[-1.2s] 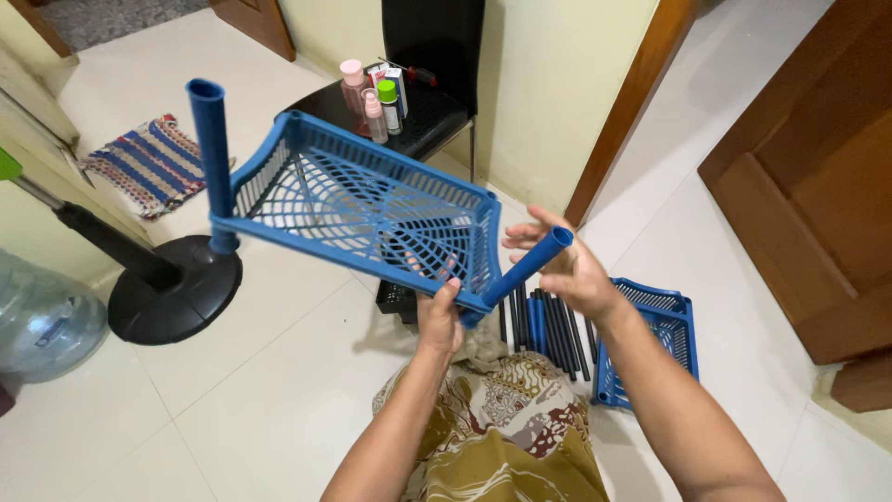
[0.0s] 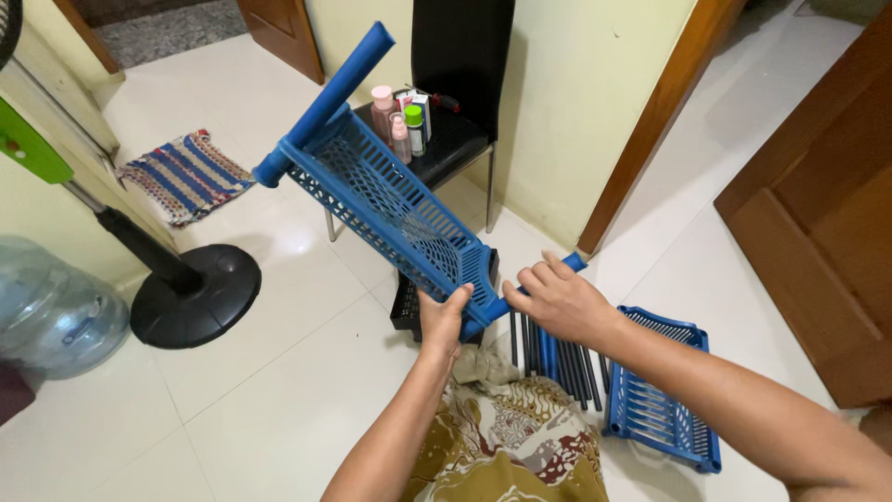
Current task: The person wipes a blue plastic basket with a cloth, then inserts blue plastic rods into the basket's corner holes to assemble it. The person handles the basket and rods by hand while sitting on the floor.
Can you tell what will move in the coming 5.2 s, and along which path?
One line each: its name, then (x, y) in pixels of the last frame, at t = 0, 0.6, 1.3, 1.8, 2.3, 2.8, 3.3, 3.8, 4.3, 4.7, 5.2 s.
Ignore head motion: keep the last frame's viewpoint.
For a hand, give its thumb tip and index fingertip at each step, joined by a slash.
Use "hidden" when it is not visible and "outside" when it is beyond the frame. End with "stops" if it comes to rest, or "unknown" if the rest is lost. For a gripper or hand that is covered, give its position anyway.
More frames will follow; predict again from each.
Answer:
blue plastic basket with web pattern: (390, 223) (404, 217) (410, 230) (408, 247) (419, 244) (408, 246) (393, 243) (366, 240) (376, 230) (385, 227) (460, 281)
blue plastic rod: (541, 282) (543, 294) (547, 292) (524, 271) (545, 283) (512, 234) (514, 240) (536, 249) (514, 271) (514, 289) (430, 424)
left hand: (469, 286)/(439, 265) (471, 288)/(445, 268) (479, 293)/(457, 272) (465, 284)/(452, 272) (477, 291)/(459, 274) (458, 264)/(456, 257) (455, 272)/(454, 270) (471, 288)/(419, 277) (448, 288)/(418, 268) (450, 296)/(415, 274) (425, 362)/(445, 319)
right hand: (530, 301)/(509, 283) (507, 319)/(524, 303) (505, 335)/(537, 315) (506, 307)/(499, 290) (504, 337)/(519, 317) (560, 227)/(584, 200) (508, 228)/(497, 245) (519, 233)/(519, 243) (500, 296)/(492, 273) (492, 314)/(493, 285) (539, 343)/(537, 312)

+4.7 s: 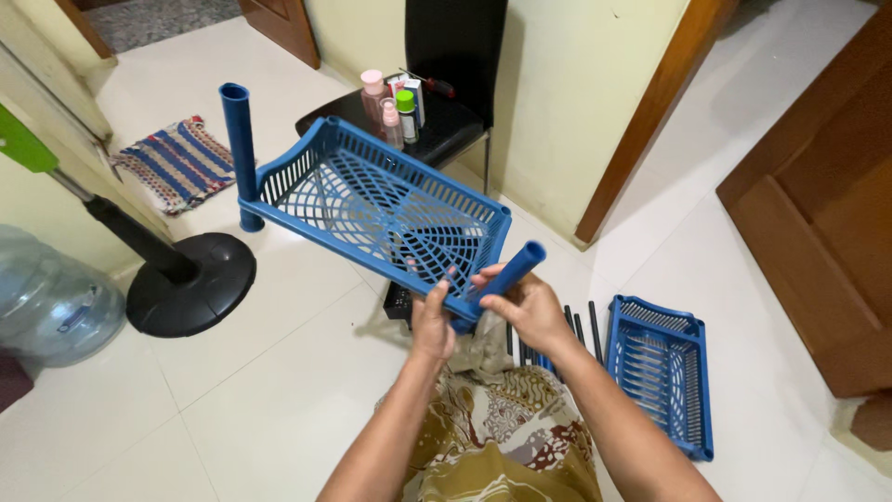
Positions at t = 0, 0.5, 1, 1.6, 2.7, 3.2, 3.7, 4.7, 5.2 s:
blue plastic basket with web pattern: (379, 212) (456, 267) (472, 292) (466, 291) (470, 293) (471, 293) (463, 286) (462, 309) (462, 309)
blue plastic rod: (507, 275) (426, 406) (401, 338) (400, 312) (392, 354) (394, 356) (395, 346) (414, 363) (414, 363)
blue plastic rod: (541, 339) (541, 339) (541, 339) (541, 339) (536, 355) (531, 340) (526, 324) (572, 306) (510, 306)
beige cloth: (482, 349) hidden hidden hidden hidden hidden hidden (535, 363) (518, 299)
left hand: (443, 282)/(410, 260) (418, 347)/(439, 305) (391, 314)/(412, 321) (446, 356)/(440, 343) (483, 387)/(483, 374) (484, 389)/(484, 377) (486, 376)/(483, 366) (536, 363)/(526, 331) (500, 310)/(517, 297)
right hand: (484, 300)/(486, 271) (533, 330)/(533, 299) (516, 354)/(515, 351) (501, 345)/(503, 345) (537, 376)/(550, 372) (507, 379)/(510, 376) (523, 348)/(521, 346) (555, 323)/(552, 318) (518, 334)/(519, 297)

